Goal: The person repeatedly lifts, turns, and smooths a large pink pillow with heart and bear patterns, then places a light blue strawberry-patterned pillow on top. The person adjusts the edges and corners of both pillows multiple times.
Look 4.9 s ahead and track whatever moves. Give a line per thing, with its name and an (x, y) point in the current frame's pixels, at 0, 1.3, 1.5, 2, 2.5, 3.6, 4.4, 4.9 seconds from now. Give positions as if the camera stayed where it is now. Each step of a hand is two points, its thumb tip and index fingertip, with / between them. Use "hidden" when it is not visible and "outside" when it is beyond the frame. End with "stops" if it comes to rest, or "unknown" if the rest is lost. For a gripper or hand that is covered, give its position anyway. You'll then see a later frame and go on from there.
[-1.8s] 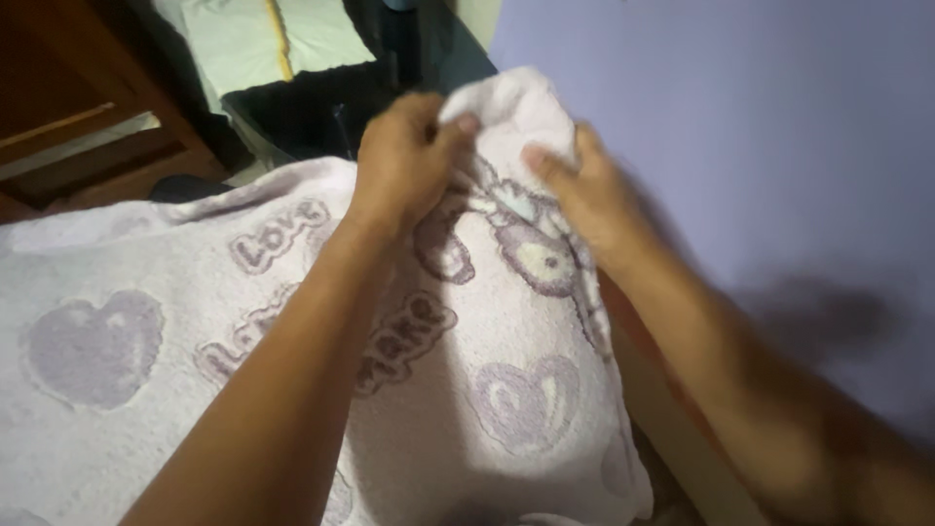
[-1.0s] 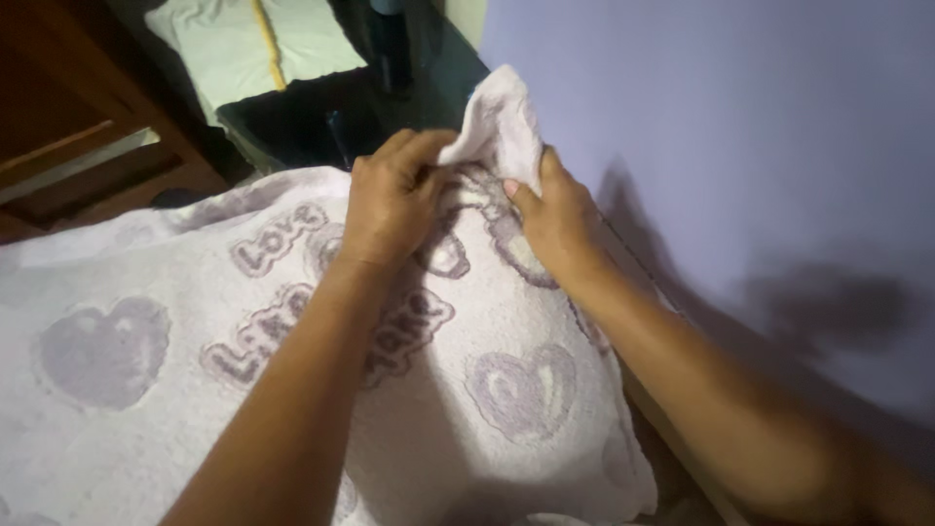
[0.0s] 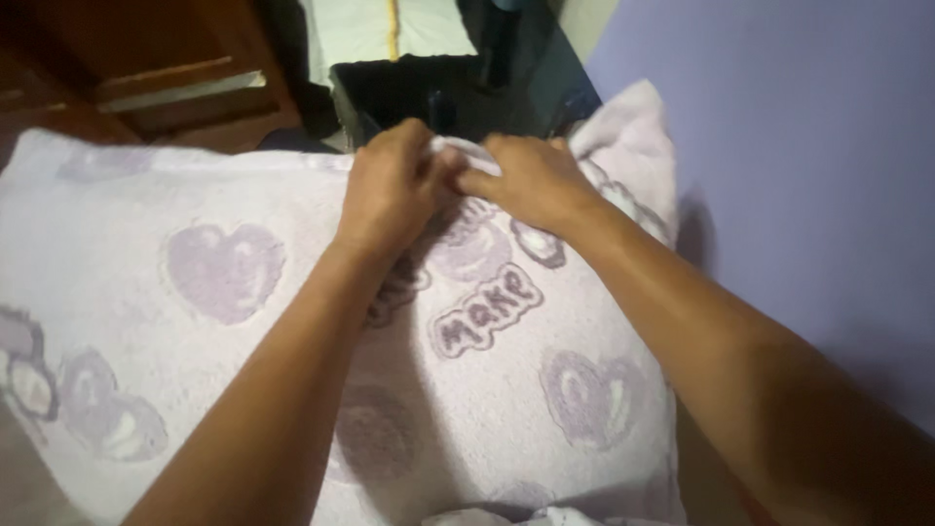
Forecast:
pink pillow with heart and bear patterns: (299, 373) (312, 394) (316, 386) (328, 375) (331, 378) (265, 390) (225, 393) (237, 369)
left hand: (452, 153)/(426, 153) (264, 180)/(250, 180) (218, 119)/(224, 148) (227, 81)/(252, 161) (199, 81)/(232, 155) (333, 80)/(368, 146) (403, 74)/(412, 141) (452, 130)/(439, 145)
right hand: (457, 181)/(486, 165) (356, 190)/(386, 162) (349, 168)/(379, 128) (306, 119)/(355, 141) (299, 107)/(350, 142) (395, 88)/(438, 135) (490, 99)/(517, 143) (533, 114)/(563, 114)

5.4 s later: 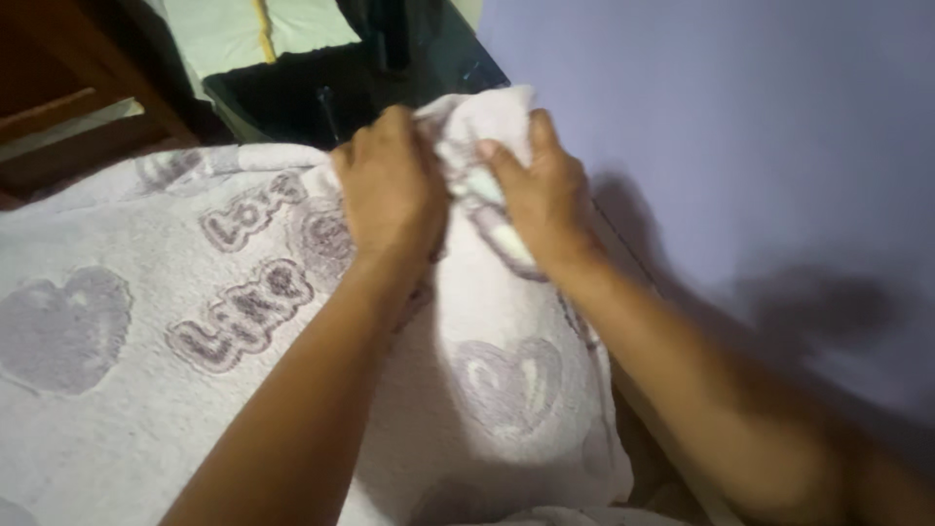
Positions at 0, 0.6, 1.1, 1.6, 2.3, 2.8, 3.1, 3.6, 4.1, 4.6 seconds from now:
pink pillow with heart and bear patterns: (212, 416) (223, 420) (199, 450) (183, 424) (179, 412) (213, 450) (219, 457) (201, 446) (236, 454) (200, 429)
left hand: (418, 132)/(411, 136) (366, 161)/(311, 115) (360, 244)/(305, 204) (467, 279)/(438, 203) (457, 294)/(439, 237) (582, 324)/(532, 262) (504, 309)/(470, 257) (551, 330)/(505, 270) (454, 269)/(417, 226) (486, 274)/(441, 222)
right hand: (482, 147)/(514, 127) (510, 143)/(537, 116) (469, 167)/(505, 135) (513, 220)/(546, 221) (512, 233)/(530, 214) (587, 275)/(576, 280) (559, 305)/(557, 311) (554, 216)/(558, 220) (519, 265)/(524, 261) (514, 164)/(540, 173)

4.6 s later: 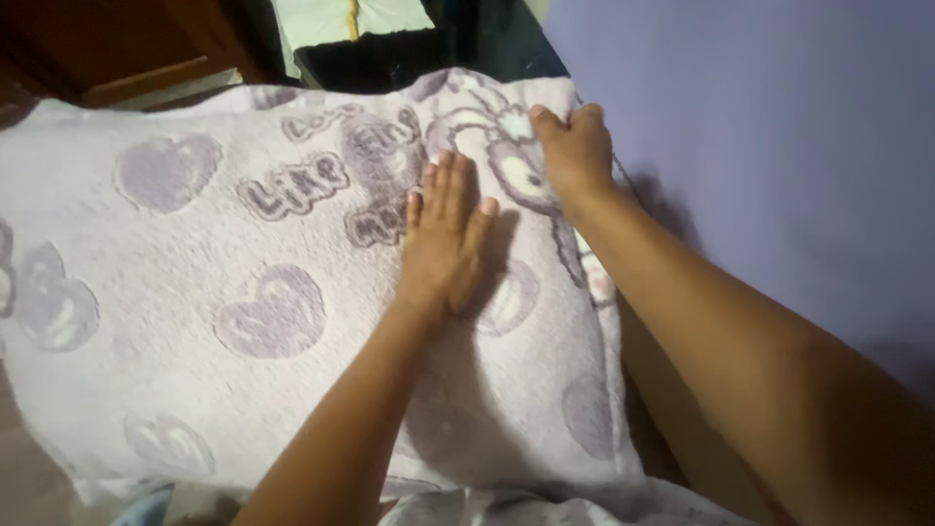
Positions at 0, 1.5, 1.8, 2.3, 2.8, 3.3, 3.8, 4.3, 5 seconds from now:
pink pillow with heart and bear patterns: (226, 300) (211, 248) (212, 271) (239, 308) (257, 314) (229, 358) (203, 358) (210, 389) (202, 485)
left hand: (490, 201)/(458, 154) (452, 155)/(430, 95) (484, 162)/(463, 108) (533, 262)/(500, 206) (544, 270)/(519, 216) (578, 438)/(535, 363) (547, 517)/(512, 399) (526, 516)/(547, 468) (492, 521)/(482, 451)
right hand: (537, 111)/(564, 126) (445, 85)/(463, 98) (531, 102)/(539, 103) (570, 195)/(565, 211) (594, 333)/(607, 321) (626, 383)/(633, 373) (595, 392)/(591, 389) (597, 479)/(595, 460) outside

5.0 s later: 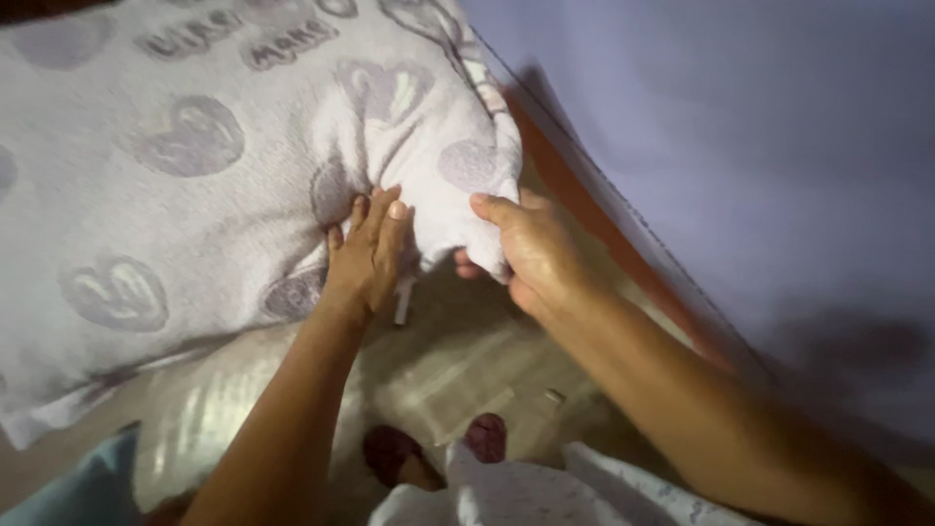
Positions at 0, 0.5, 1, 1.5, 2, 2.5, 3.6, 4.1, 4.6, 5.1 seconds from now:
pink pillow with heart and bear patterns: (146, 153) (141, 175) (141, 172) (141, 162) (119, 161) (111, 183) (106, 164) (89, 183) (69, 170) (113, 167)
left hand: (409, 216)/(396, 187) (334, 283)/(253, 331) (254, 265)/(236, 292) (237, 265)/(264, 254) (48, 330)/(101, 387) outside/(24, 280) outside outside outside outside
right hand: (477, 199)/(468, 197) (489, 208)/(512, 182) (360, 211)/(363, 156) (305, 210)/(302, 152) (239, 198)/(251, 131) (167, 254)/(144, 204) (39, 288)/(20, 244) outside outside outside

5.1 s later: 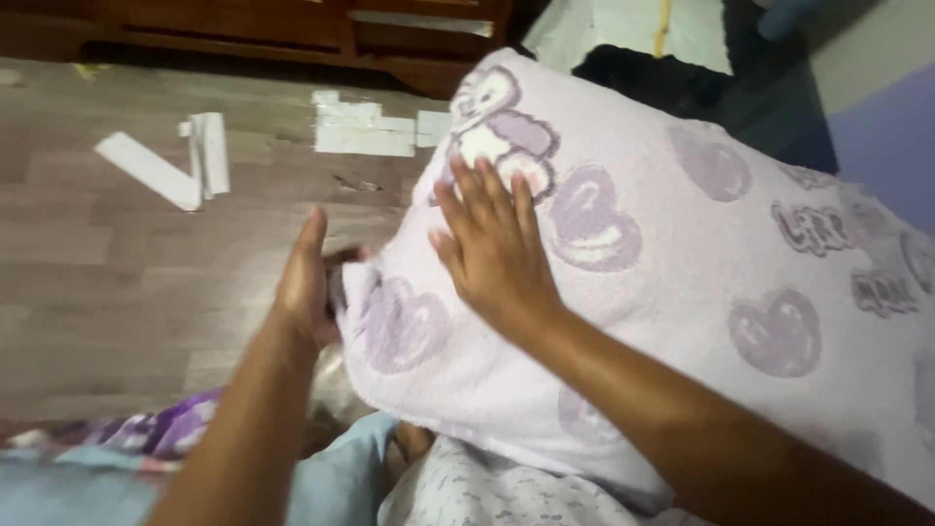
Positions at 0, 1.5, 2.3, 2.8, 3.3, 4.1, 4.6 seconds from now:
pink pillow with heart and bear patterns: (701, 314) (691, 297) (681, 303) (690, 315) (666, 325) (665, 314) (631, 317)
left hand: (315, 208)/(377, 240) (468, 191)/(475, 206) (429, 73)/(438, 66) (475, 100)/(489, 102) (444, 45)/(459, 57) (415, 56)/(426, 61) (438, 50)/(423, 34)
right hand: (433, 235)/(439, 177) (507, 187)/(511, 137) (493, 96)/(526, 41) (527, 140)/(552, 90) (482, 158)/(500, 108) (550, 147)/(565, 113) (561, 202)/(586, 156)

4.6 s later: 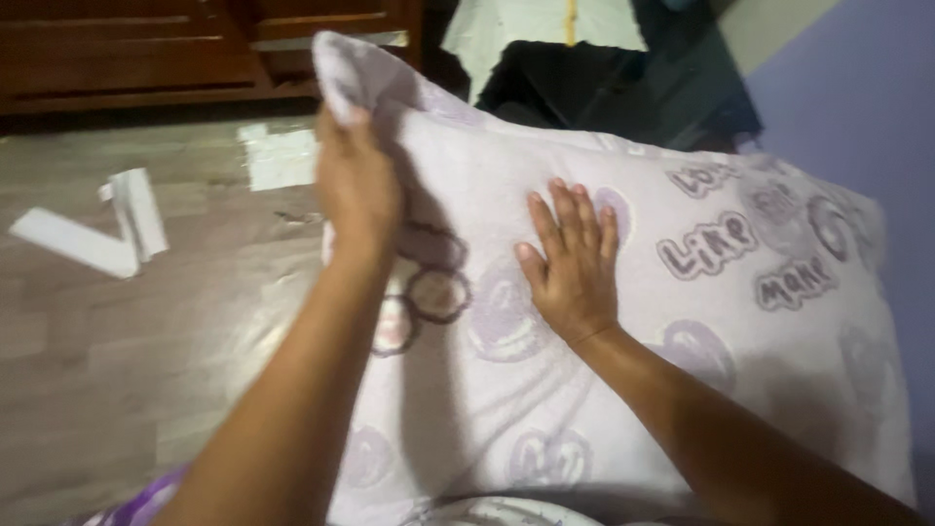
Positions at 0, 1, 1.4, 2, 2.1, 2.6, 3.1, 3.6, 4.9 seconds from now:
pink pillow with heart and bear patterns: (614, 351) (587, 319) (576, 317) (570, 312) (571, 310) (578, 332) (601, 318) (636, 326) (613, 301)
left hand: (357, 123)/(339, 105) (542, 239)/(506, 184) (628, 232)/(609, 174) (616, 237)/(595, 179) (614, 236)/(590, 179) (611, 263)/(589, 190) (505, 309)/(456, 266) (489, 255)/(483, 271) (467, 240)/(477, 251)
right hand: (520, 244)/(534, 193) (604, 252)/(627, 199) (681, 230)/(674, 194) (685, 258)/(713, 212) (685, 255)/(712, 208) (643, 341)/(719, 273) (689, 299)/(703, 290) (795, 270)/(808, 281) (765, 287)/(772, 283)

